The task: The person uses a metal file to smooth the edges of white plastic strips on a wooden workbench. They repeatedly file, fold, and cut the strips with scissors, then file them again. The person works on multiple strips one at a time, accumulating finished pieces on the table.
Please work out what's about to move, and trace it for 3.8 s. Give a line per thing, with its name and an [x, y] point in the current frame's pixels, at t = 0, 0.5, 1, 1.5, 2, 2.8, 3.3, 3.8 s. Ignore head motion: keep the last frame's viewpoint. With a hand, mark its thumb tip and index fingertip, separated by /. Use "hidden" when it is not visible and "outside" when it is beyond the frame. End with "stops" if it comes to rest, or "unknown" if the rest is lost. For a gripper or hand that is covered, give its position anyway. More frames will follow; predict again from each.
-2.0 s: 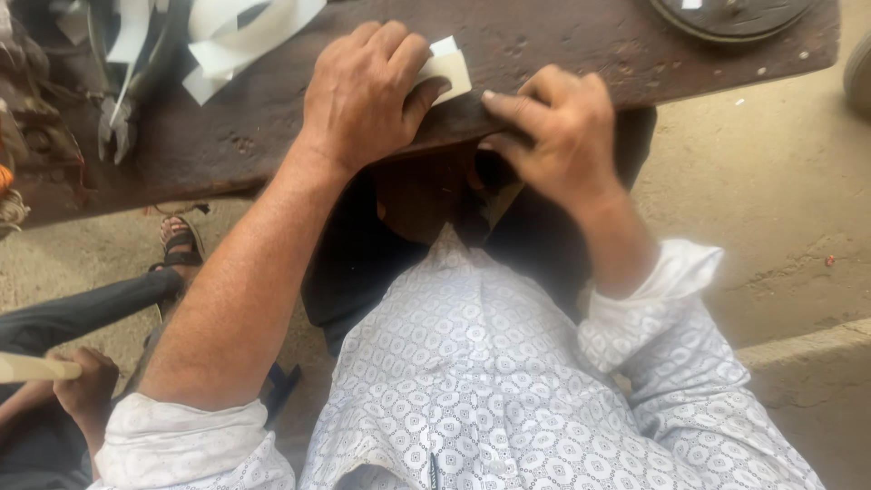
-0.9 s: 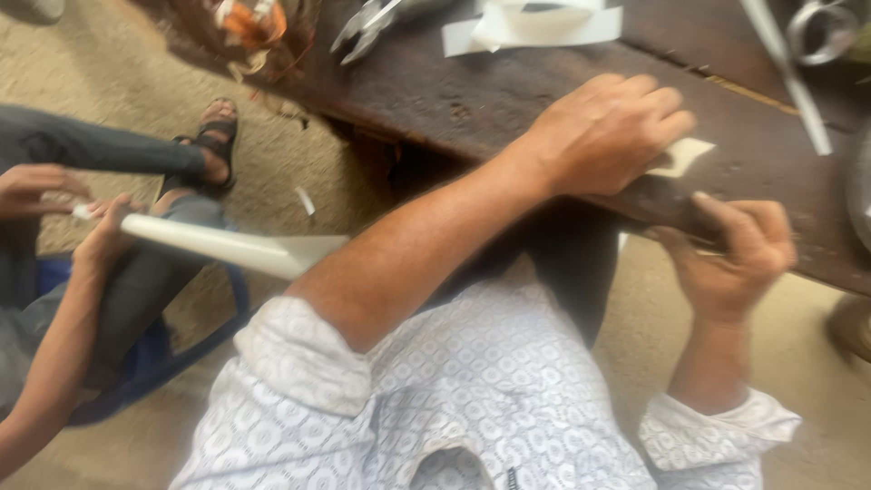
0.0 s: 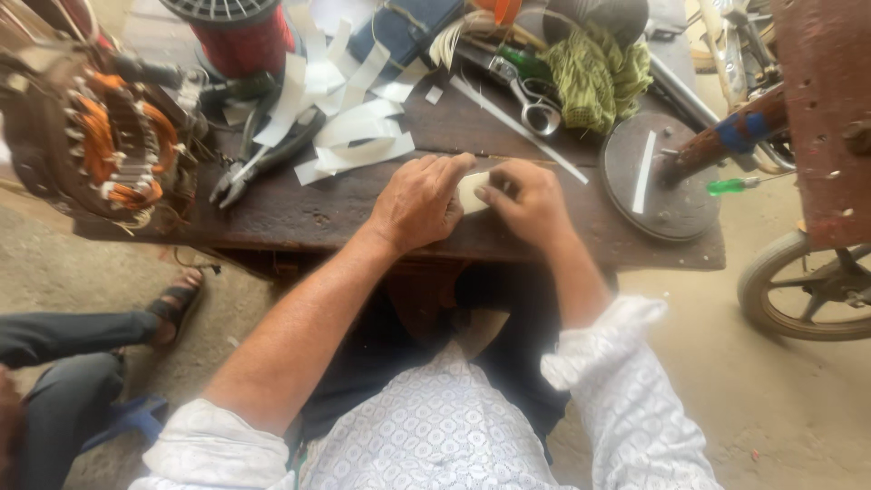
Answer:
folded white plastic strip: [471, 193] [439, 144] [451, 151] [460, 144] [453, 135] [444, 142] [431, 192] [443, 201]
left hand: [452, 192]/[468, 159] [573, 266]/[608, 251] [622, 438]/[721, 431] [643, 424]/[676, 338] [562, 382]/[557, 380] [482, 388]/[468, 374] [164, 457]/[105, 416] [315, 384]/[316, 371]
right hand: [476, 191]/[489, 170] [474, 138]/[487, 140] [492, 144]/[500, 146] [496, 143]/[503, 141] [493, 135]/[498, 120] [482, 152]/[489, 155] [479, 203]/[482, 184] [493, 197]/[496, 174]

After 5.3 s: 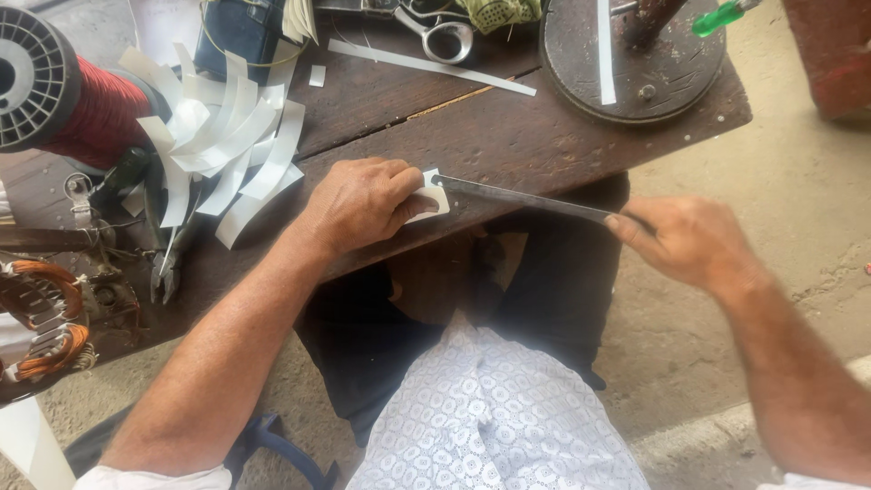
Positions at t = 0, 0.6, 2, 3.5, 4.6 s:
folded white plastic strip: [425, 196] [422, 216] [383, 154] [410, 182] [413, 179]
long metal file with dark handle: [551, 206] [557, 228] [500, 131] [446, 110] [446, 110]
left hand: [432, 202]/[410, 194] [428, 228]/[446, 205] [405, 167]/[357, 108] [419, 223]/[402, 183] [415, 199]/[400, 160]
right hand: [611, 227]/[622, 224] [623, 235]/[650, 242] [549, 158]/[570, 149] [428, 176]/[421, 155] [430, 250]/[426, 238]

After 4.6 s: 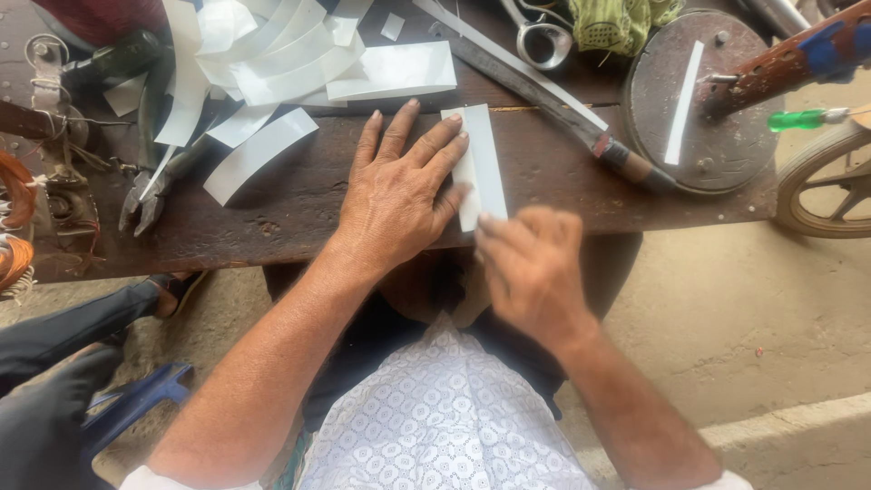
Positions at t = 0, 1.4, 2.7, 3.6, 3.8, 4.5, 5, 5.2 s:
folded white plastic strip: [476, 166] [457, 162] [465, 171] [467, 169] [465, 172] [484, 237] [488, 219] [425, 194]
long metal file with dark handle: [551, 108] [589, 193] [605, 147] [609, 206] [600, 212] [630, 88] stops
left hand: [467, 186]/[460, 140] [467, 222]/[436, 119] [459, 210]/[447, 198] [443, 171]/[449, 153] [443, 174]/[449, 154] [470, 249]/[471, 231] [466, 230]/[464, 204] [426, 201]/[403, 157]
right hand: [477, 245]/[476, 231] [469, 197]/[477, 186] [473, 137]/[485, 124] [493, 213]/[478, 209] [499, 243]/[474, 238] [493, 144]/[490, 130] [535, 226]/[524, 189] [455, 201]/[456, 155]

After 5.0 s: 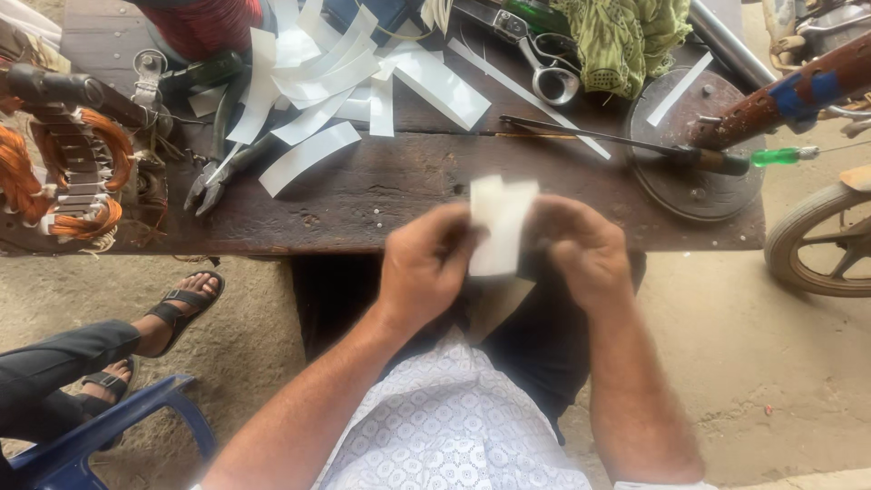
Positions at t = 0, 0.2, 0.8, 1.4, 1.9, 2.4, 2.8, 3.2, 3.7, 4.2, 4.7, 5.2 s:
folded white plastic strip: [499, 227] [445, 207] [439, 210] [436, 200] [439, 199] [427, 193] [428, 193] [432, 194] stops
left hand: [480, 235]/[479, 213] [445, 213]/[430, 173] [431, 227]/[429, 201] [439, 223]/[420, 190] [437, 221]/[421, 187] [430, 207]/[418, 177] [431, 208]/[420, 162] [443, 236]/[421, 174] [448, 239]/[429, 181] stops
right hand: [540, 236]/[532, 205] [470, 215]/[475, 177] [459, 189]/[462, 156] [455, 209]/[464, 175] [451, 165]/[449, 140] [432, 188]/[429, 164] [431, 190]/[425, 166] [429, 193]/[430, 180] [452, 233]/[431, 183] [454, 247]/[433, 187] stops

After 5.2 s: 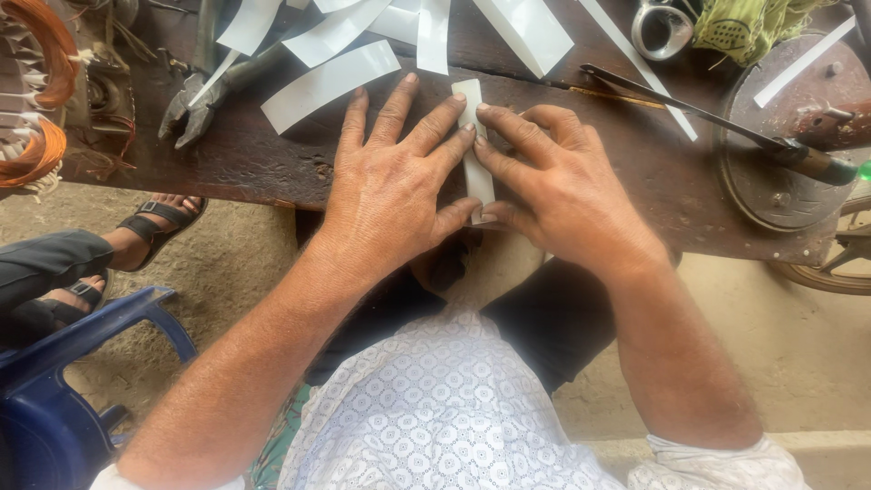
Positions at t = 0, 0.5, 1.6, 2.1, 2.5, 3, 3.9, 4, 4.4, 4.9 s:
wide white plastic strip: [524, 27] [524, 27] [524, 27] [524, 27] [524, 27] [524, 27] [524, 27] [524, 27] outside outside
right hand: [485, 222]/[480, 146] [486, 219]/[477, 140] [486, 208]/[509, 168] [479, 184]/[509, 172] [475, 145]/[498, 139] [475, 136]/[486, 104] [469, 97]/[499, 98] [468, 84]/[497, 87] [528, 53]/[537, 38] [543, 108]/[567, 71]

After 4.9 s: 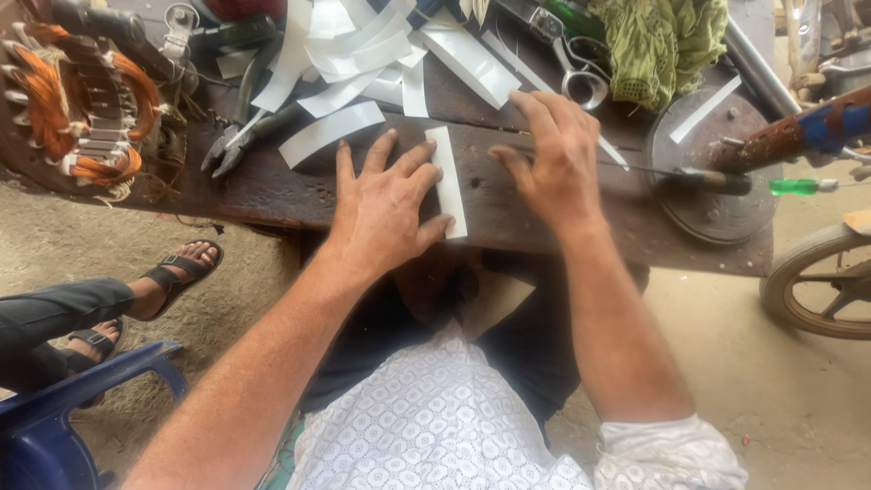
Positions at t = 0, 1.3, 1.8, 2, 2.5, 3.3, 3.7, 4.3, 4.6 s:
folded white plastic strip: [448, 182] [456, 187] [452, 176] [451, 175] [453, 177] [445, 184] [453, 206] [446, 153] [424, 151]
long metal file with dark handle: [629, 167] [590, 191] [578, 156] [575, 138] [564, 113] [576, 151] [602, 151] stops
left hand: [447, 225]/[434, 174] [455, 246]/[446, 165] [456, 237]/[440, 170] [453, 235]/[439, 169] [453, 233]/[439, 165] [459, 231]/[461, 212] [418, 232]/[440, 142] [431, 187]/[432, 158] [428, 174]/[409, 133]
right hand: [503, 145]/[517, 118] [493, 247]/[479, 233] [472, 193]/[471, 187] [470, 165]/[468, 156] [457, 115]/[460, 108] [568, 150]/[584, 122] [470, 219]/[474, 149] [490, 200]/[479, 189] [474, 223]/[463, 198]

